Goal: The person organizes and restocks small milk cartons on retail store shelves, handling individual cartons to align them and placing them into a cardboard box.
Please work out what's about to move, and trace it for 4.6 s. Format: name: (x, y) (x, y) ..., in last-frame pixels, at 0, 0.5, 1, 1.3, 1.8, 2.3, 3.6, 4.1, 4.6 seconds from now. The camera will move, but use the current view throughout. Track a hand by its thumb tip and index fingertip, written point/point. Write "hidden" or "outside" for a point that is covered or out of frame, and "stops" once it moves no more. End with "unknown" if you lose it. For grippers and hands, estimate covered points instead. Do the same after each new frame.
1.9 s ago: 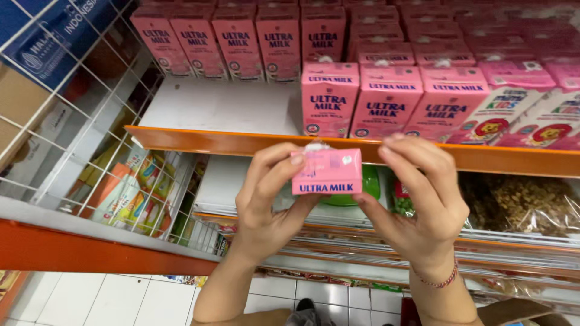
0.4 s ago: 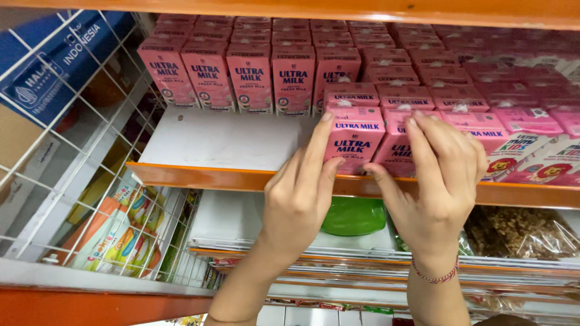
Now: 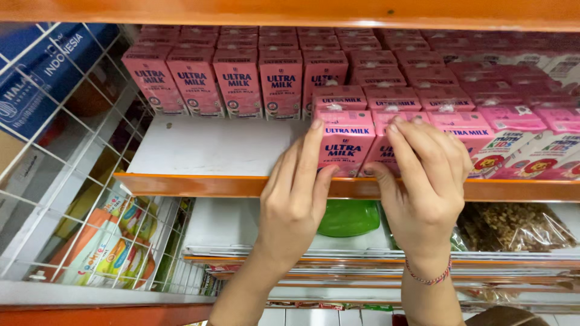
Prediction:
pink Ultra Milk carton: (344, 141) (334, 153) stops
left hand: (331, 164)/(314, 124) (400, 214)/(405, 200) outside outside outside outside outside outside outside
right hand: (367, 164)/(390, 129) (417, 203)/(435, 193) outside outside outside outside outside outside outside

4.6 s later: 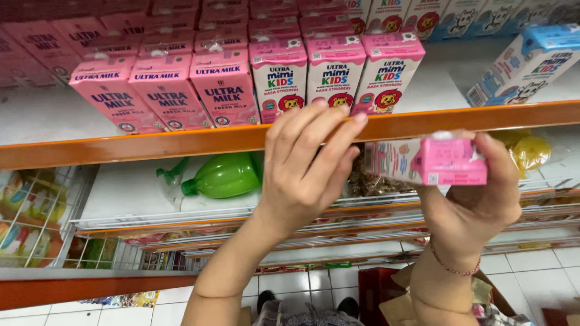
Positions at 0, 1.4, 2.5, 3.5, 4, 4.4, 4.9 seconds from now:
pink and white Mimi Kids carton: (426, 160) (389, 69) (393, 81) stops
pink Ultra Milk carton: hidden hidden hidden (476, 321) (483, 308) (533, 300) (517, 257)
left hand: (353, 148)/(359, 116) (351, 98)/(355, 50) (435, 187)/(448, 165) outside/(474, 311) (480, 312)/(472, 302) (524, 304)/(518, 288) (508, 280)/(504, 245)
right hand: (416, 163)/(475, 134) (385, 77)/(412, 30) (475, 158)/(516, 137) outside/(514, 322) (503, 323)/(506, 323) (534, 311)/(540, 298) (514, 273)/(526, 245)

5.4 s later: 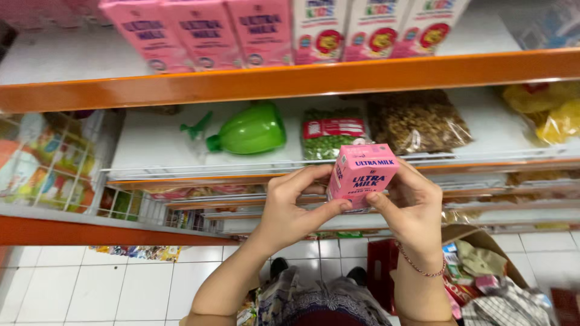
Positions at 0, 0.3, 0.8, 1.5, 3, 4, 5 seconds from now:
pink Ultra Milk carton: (362, 177) (258, 146) (145, 51) (146, 22) (119, 36) hidden hidden
olive green cloth: (480, 260) (480, 260) (480, 260) (480, 260) (480, 260) (480, 260) (475, 273)
left hand: (347, 205)/(339, 168) (243, 177)/(221, 130) (132, 77)/(80, 25) (132, 54)/outside (316, 159)/(307, 138) (481, 302)/(492, 290) (483, 295)/(487, 274)
right hand: (365, 192)/(372, 159) (257, 165)/(264, 127) (168, 72)/(179, 6) (195, 62)/(179, 8) (355, 159)/(371, 146) outside/(551, 324) (503, 324)/(505, 320)

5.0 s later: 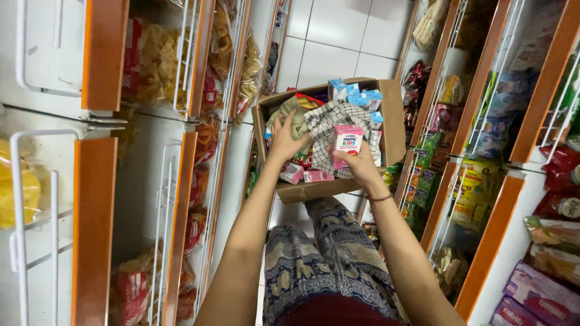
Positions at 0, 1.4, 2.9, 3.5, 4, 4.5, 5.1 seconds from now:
pink and white Mimi Kids carton: (347, 146) hidden (396, 146) (395, 145) (394, 144) (394, 140) (411, 153)
olive green cloth: (290, 118) (349, 109) (357, 193) (357, 170) (342, 152) (302, 133) (286, 138)
white checkered cloth: (331, 127) (331, 127) (331, 127) (331, 127) (331, 127) (331, 127) (350, 143)
left hand: (310, 132)/(296, 107) (357, 145)/(359, 107) (361, 235)/(364, 209) (361, 214)/(371, 176) (354, 174)/(345, 131) (314, 133)/(298, 120) (351, 161)/(341, 120)
right hand: (334, 153)/(334, 141) (382, 111)/(357, 86) (404, 181)/(369, 147) (411, 161)/(362, 132) (398, 165)/(405, 115) (388, 132)/(401, 117) (419, 149)/(411, 136)

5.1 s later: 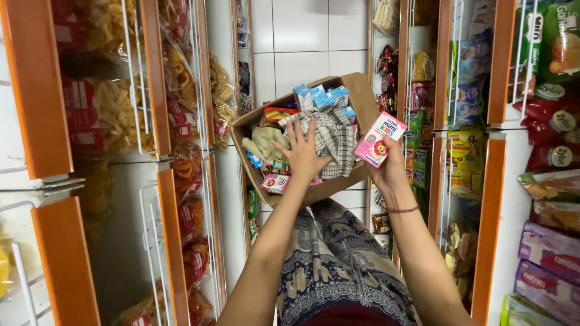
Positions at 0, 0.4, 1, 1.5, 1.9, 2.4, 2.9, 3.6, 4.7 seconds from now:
pink and white Mimi Kids carton: (380, 139) (381, 142) (361, 163) (347, 175) (332, 188) (318, 179) (337, 182) (378, 171) outside
white checkered cloth: (326, 140) (331, 148) outside hidden outside outside (267, 257) (313, 156) (291, 198)
left hand: (329, 158)/(310, 122) (319, 156)/(320, 126) (338, 197)/(324, 161) (338, 266)/(331, 236) (298, 189)/(270, 168) (332, 278)/(308, 232) (283, 194)/(268, 178) (323, 157)/(300, 136) outside
right hand: (385, 134)/(376, 123) (380, 139)/(381, 124) (361, 173)/(332, 165) (319, 217)/(318, 191) (335, 219)/(325, 169) (339, 199)/(323, 156) (351, 207)/(317, 178) (351, 182)/(397, 159) outside/(261, 310)

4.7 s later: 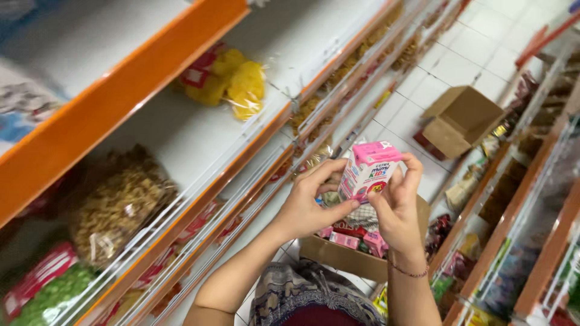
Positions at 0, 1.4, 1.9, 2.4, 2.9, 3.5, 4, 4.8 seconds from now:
pink and white Mimi Kids carton: (370, 170) outside outside outside outside outside hidden hidden
left hand: (354, 205)/(351, 162) outside outside outside outside outside (302, 198)/(306, 187) (373, 189)/(364, 174)
right hand: (368, 194)/(397, 153) outside outside outside outside outside (330, 187)/(337, 169) (379, 205)/(385, 198)

